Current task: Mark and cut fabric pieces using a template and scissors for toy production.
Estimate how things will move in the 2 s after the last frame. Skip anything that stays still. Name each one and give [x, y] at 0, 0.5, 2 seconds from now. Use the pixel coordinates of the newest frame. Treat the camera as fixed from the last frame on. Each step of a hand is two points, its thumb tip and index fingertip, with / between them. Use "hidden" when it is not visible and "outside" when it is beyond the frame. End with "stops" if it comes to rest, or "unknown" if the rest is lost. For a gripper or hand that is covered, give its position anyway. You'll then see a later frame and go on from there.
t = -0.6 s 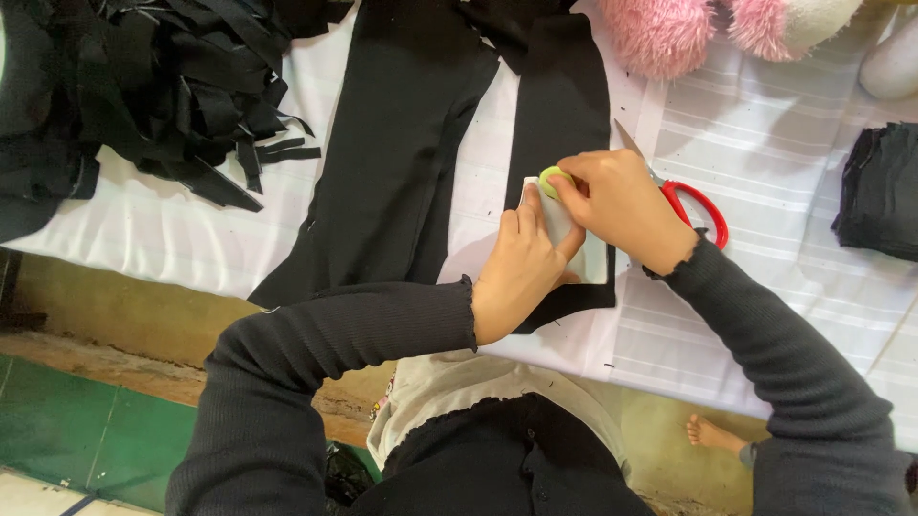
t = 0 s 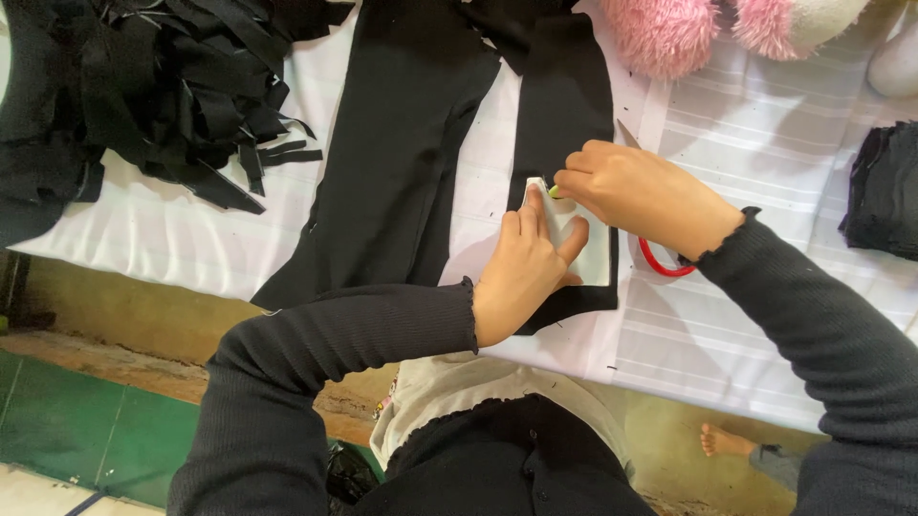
yellow-green tailor's chalk: [556, 191] [556, 172] [537, 169]
right hand: [570, 193]/[575, 187] [554, 171]/[554, 168] [543, 172]/[548, 166]

